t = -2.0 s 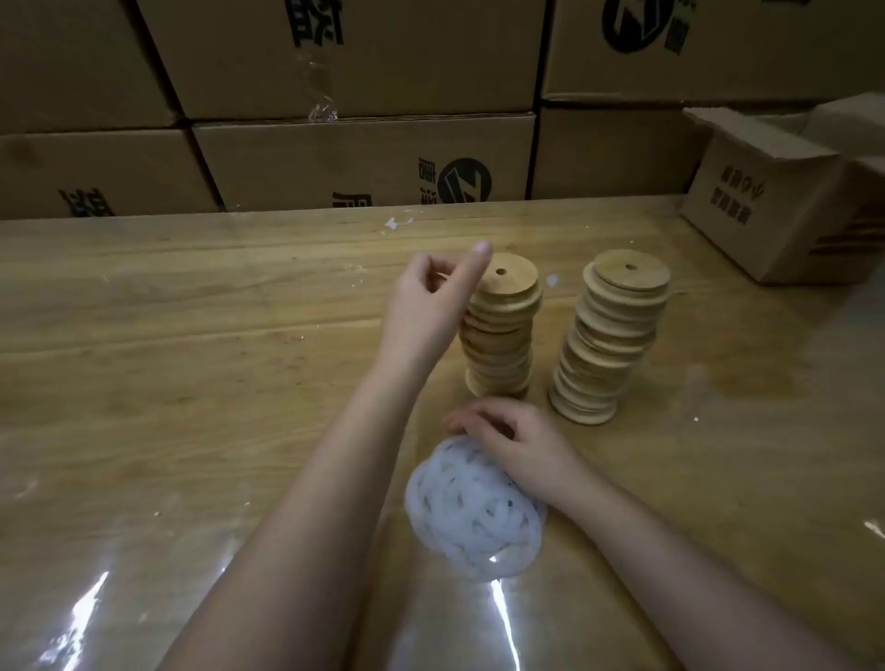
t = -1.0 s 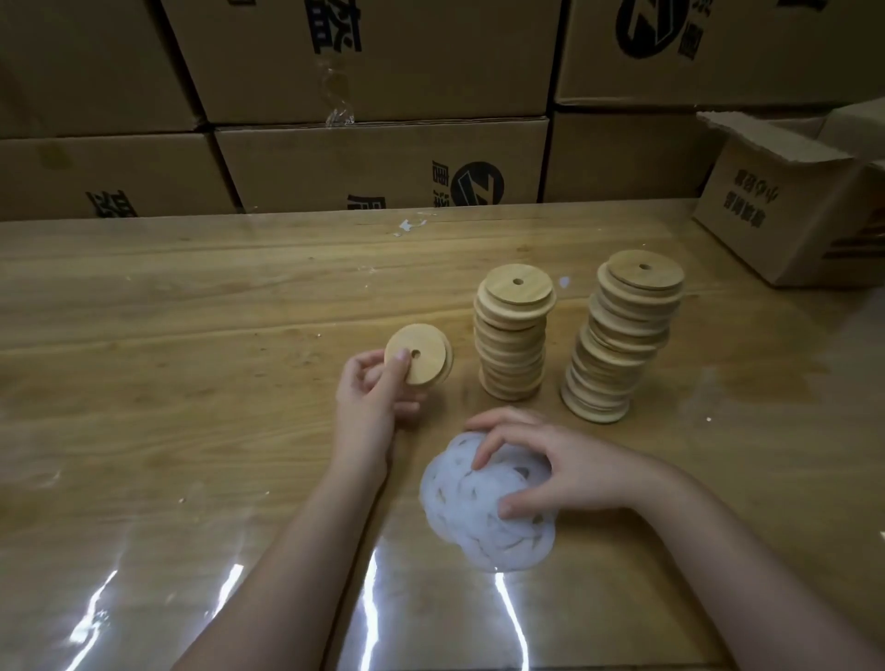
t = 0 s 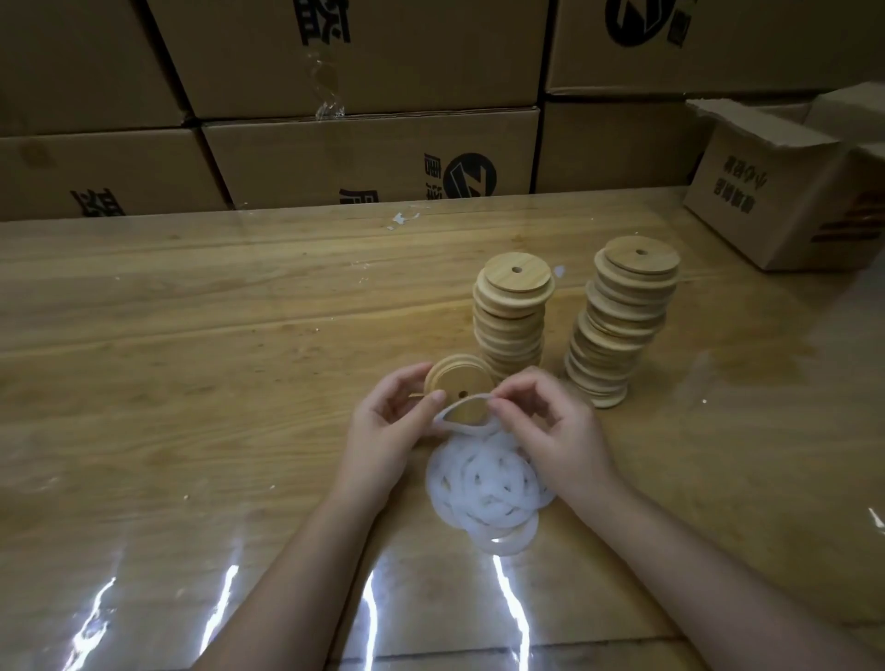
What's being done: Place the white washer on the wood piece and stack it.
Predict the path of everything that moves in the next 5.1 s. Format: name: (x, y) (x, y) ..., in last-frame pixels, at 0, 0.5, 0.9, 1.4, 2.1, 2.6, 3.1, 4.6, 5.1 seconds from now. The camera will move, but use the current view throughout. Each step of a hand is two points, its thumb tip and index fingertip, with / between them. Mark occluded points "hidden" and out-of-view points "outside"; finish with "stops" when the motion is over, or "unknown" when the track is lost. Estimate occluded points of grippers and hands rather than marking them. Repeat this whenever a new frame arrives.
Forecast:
round wooden lid with hole: (460, 387) (483, 403) (485, 404) (483, 408) (483, 407) (482, 407) (480, 403) (464, 390) (458, 391)
white silicone ring washer: (469, 414) (484, 409) (486, 408) (483, 411) (483, 409) (482, 408) (480, 407) (465, 396) (460, 397)
left hand: (440, 397)/(439, 367) (463, 402)/(466, 388) (467, 399)/(463, 395) (456, 395)/(451, 401) (458, 396)/(455, 401) (452, 394)/(451, 401) (454, 391)/(453, 399) (447, 391)/(448, 362) (449, 389)/(451, 365)
right hand: (489, 401)/(490, 397) (498, 388)/(505, 390) (501, 385)/(506, 386) (500, 386)/(504, 390) (502, 384)/(506, 391) (502, 387)/(504, 391) (505, 387)/(505, 390) (495, 394)/(497, 393) (493, 394)/(492, 394)

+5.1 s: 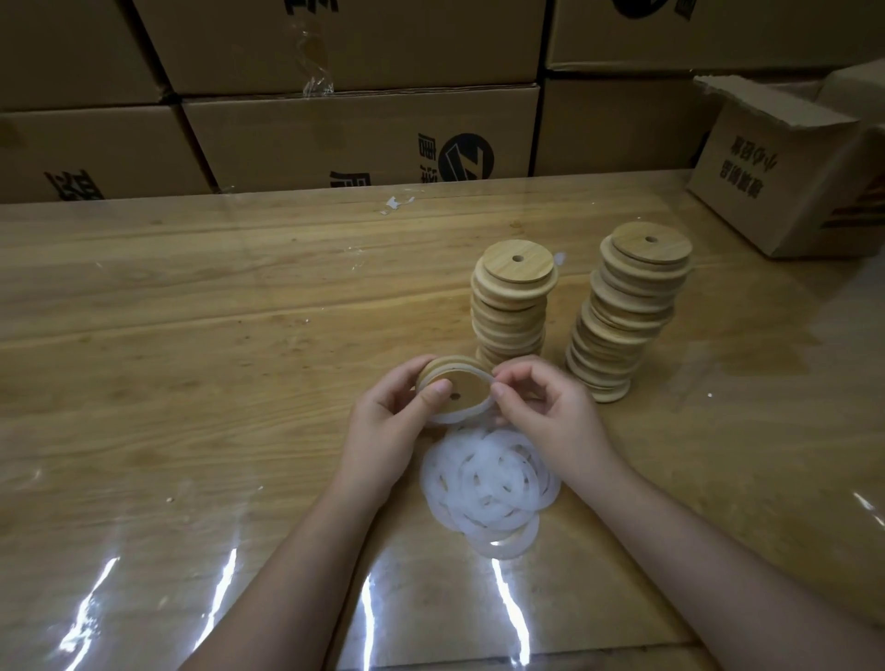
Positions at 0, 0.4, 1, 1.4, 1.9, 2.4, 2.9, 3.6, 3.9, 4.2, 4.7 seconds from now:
round wooden lid with hole: (455, 387) (452, 385) (460, 391) (458, 392) (457, 390) (453, 390) (450, 387) (457, 383) (466, 373) (469, 379) (403, 366)
white silicone ring washer: (458, 393) (456, 392) (462, 397) (461, 397) (460, 395) (457, 396) (455, 392) (458, 387) (466, 379) (469, 381) (403, 365)
left hand: (446, 385)/(448, 359) (442, 384)/(446, 361) (460, 391)/(456, 366) (451, 393)/(450, 364) (448, 388)/(449, 358) (458, 395)/(445, 367) (446, 388)/(443, 357) (453, 392)/(452, 357) (447, 393)/(451, 352) (456, 388)/(450, 355) (386, 356)/(367, 347)
right hand: (492, 390)/(491, 390) (489, 392)/(491, 394) (495, 390)/(499, 389) (495, 395)/(499, 394) (495, 396)/(498, 397) (487, 395)/(490, 396) (494, 399)/(498, 401) (495, 382)/(494, 386) (505, 373)/(500, 372) (505, 373)/(504, 373) (501, 377)/(500, 381)

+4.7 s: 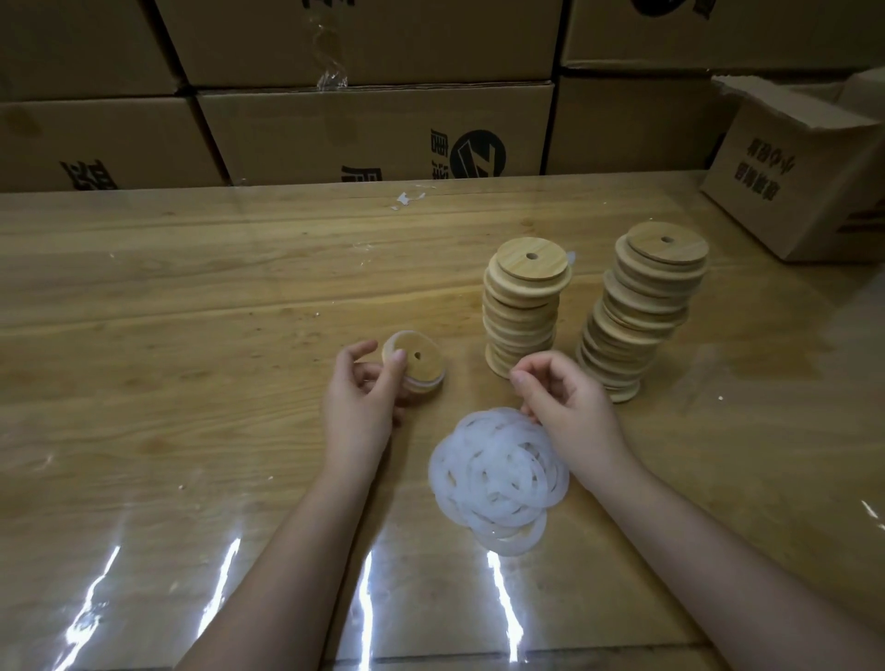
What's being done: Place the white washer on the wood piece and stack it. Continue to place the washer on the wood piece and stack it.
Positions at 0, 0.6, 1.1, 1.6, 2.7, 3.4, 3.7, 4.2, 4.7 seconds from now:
round wooden lid with hole: (413, 361) (408, 359) (409, 338) hidden hidden (407, 334) stops
round wooden lid with hole: (530, 264) (530, 264) (530, 264) (530, 264) (432, 321) (456, 372) (466, 364) (465, 369) (479, 387)
white silicone ring washer: (413, 360) (408, 357) (409, 337) hidden hidden (407, 333) stops
white silicone ring washer: hidden hidden hidden hidden hidden (492, 440) (484, 441) (487, 433) (483, 409)
left hand: (397, 351)/(378, 342) (419, 398)/(411, 375) (436, 384)/(408, 338) (465, 273)/(467, 277) (436, 333)/(403, 304) (454, 365)/(448, 342) (461, 368)/(448, 359) (457, 370)/(459, 340) (474, 387)/(469, 352)
right hand: (511, 374)/(510, 378) (512, 375)/(512, 379) (512, 372)/(512, 378) (509, 373)/(509, 379) (509, 406)/(496, 407) (500, 423)/(504, 418) (496, 430)/(500, 425) (504, 422)/(495, 409) (507, 393)/(505, 383)

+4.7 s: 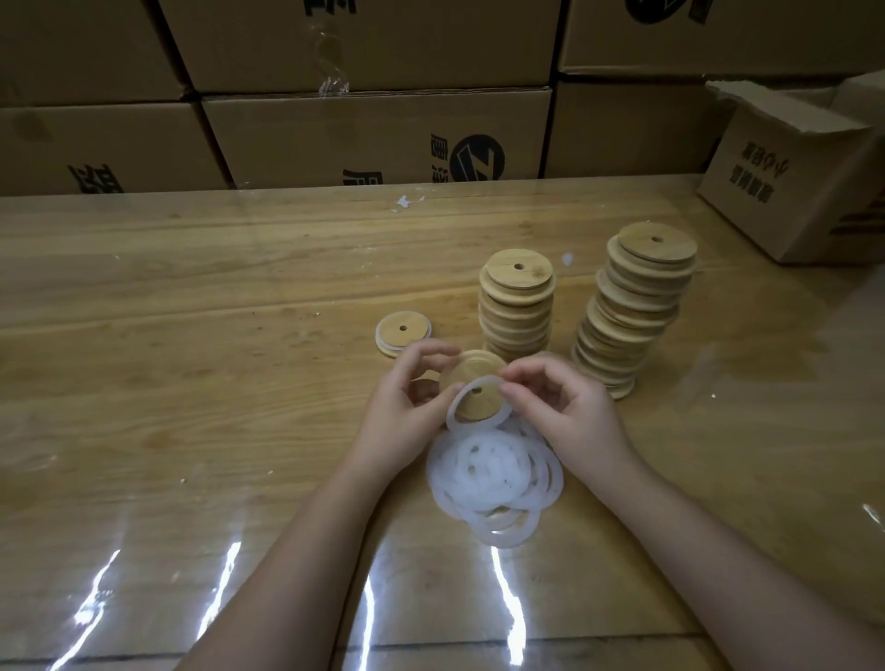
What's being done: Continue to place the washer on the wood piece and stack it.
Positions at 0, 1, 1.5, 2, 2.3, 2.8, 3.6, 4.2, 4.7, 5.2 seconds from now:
round wooden lid with hole: (474, 383) (490, 390) (488, 391) (488, 394) (489, 395) (483, 394) (472, 389) (480, 385) (475, 377) (482, 388)
white silicone ring washer: (478, 405) (491, 394) (490, 395) (489, 398) (492, 402) (484, 402) (475, 396) (482, 391) (477, 384) (486, 394)
left hand: (470, 384)/(464, 349) (472, 374)/(473, 380) (472, 372)/(472, 378) (467, 373)/(466, 381) (468, 374)/(464, 385) (460, 378)/(457, 370) (462, 375)/(468, 355) (479, 383)/(477, 349) (468, 372)/(467, 343) (482, 401)/(481, 372)
right hand: (501, 390)/(499, 379) (513, 376)/(518, 379) (513, 376)/(515, 378) (512, 378)/(514, 381) (513, 379)/(515, 383) (509, 385)/(512, 389) (503, 394)/(504, 397) (512, 384)/(513, 381) stops

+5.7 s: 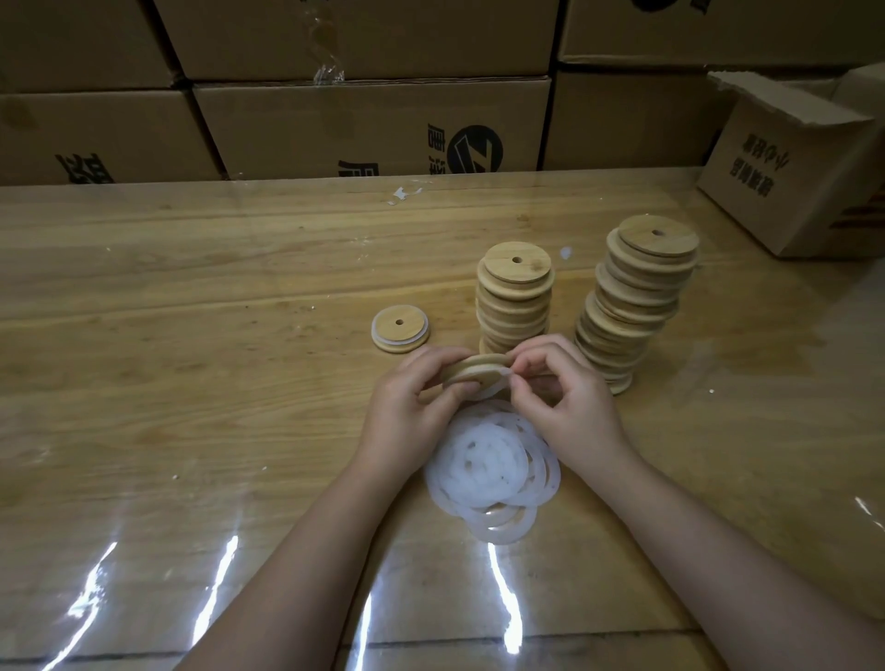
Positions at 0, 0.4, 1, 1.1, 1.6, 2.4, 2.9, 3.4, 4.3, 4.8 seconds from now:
round wooden lid with hole: (477, 376) (480, 375) (478, 380) (477, 380) (476, 377) (466, 373) (469, 372) (471, 371) (482, 357) (478, 356)
white silicone ring washer: (480, 382) (483, 380) (481, 385) (480, 385) (478, 383) (469, 378) (471, 378) (471, 375) (482, 361) (479, 359)
left hand: (474, 383)/(476, 356) (476, 380)/(477, 347) (478, 390)/(467, 366) (478, 393)/(471, 364) (477, 373)/(484, 347) (463, 369)/(468, 349) (462, 372)/(467, 343) (464, 376)/(467, 343) (463, 378)/(456, 342) (468, 384)/(458, 359)

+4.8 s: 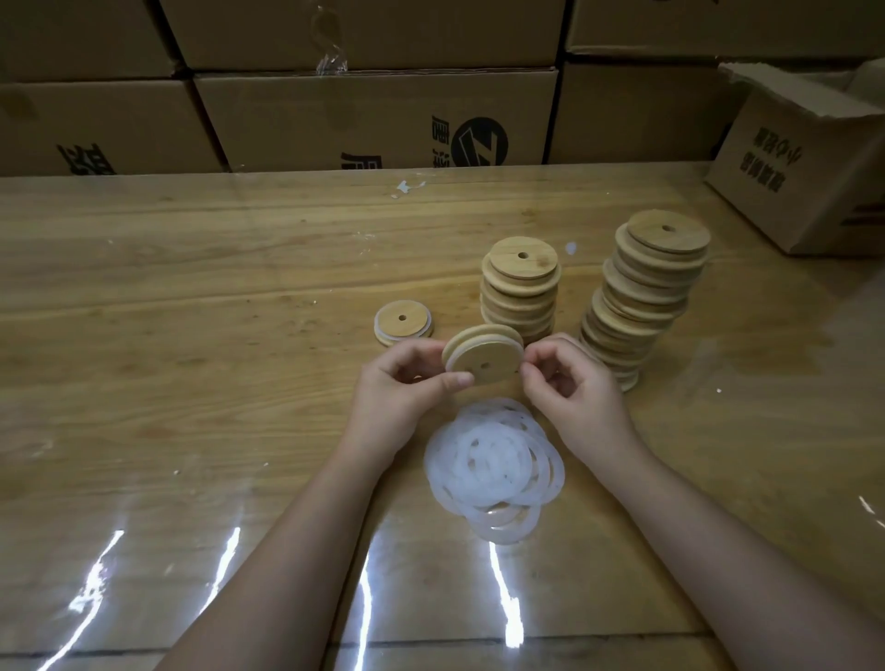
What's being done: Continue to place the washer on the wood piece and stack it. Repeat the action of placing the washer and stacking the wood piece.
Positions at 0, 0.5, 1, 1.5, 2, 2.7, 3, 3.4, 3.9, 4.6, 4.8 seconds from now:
round wooden lid with hole: (484, 354) (376, 295) (401, 303) stops
round wooden lid with hole: (521, 261) (521, 261) (521, 261) (521, 261) (521, 261) (522, 261) (486, 258) (445, 336) (464, 357) (489, 377) (489, 377)
white silicone ring washer: (484, 357) (376, 295) (401, 302) stops
white silicone ring washer: hidden hidden hidden hidden hidden hidden hidden (490, 446) (490, 416) (489, 385) (489, 384)
left hand: (472, 381)/(462, 356) (366, 312)/(356, 300) (388, 329)/(362, 311) (429, 354)/(408, 306) (421, 355)/(408, 318) (531, 239)/(493, 260) (490, 244)/(472, 265) (442, 341)/(436, 324) (456, 366)/(457, 348) (474, 372)/(475, 349) (474, 380)/(469, 375)
right hand: (522, 370)/(518, 371) (504, 382)/(502, 383) (505, 381)/(501, 381) (507, 376)/(505, 379) (519, 367)/(514, 359) (494, 380)/(516, 400) (495, 378)/(512, 398) (475, 436)/(473, 423) (496, 395)/(497, 392) (510, 371)/(517, 370) (510, 370)/(517, 370)

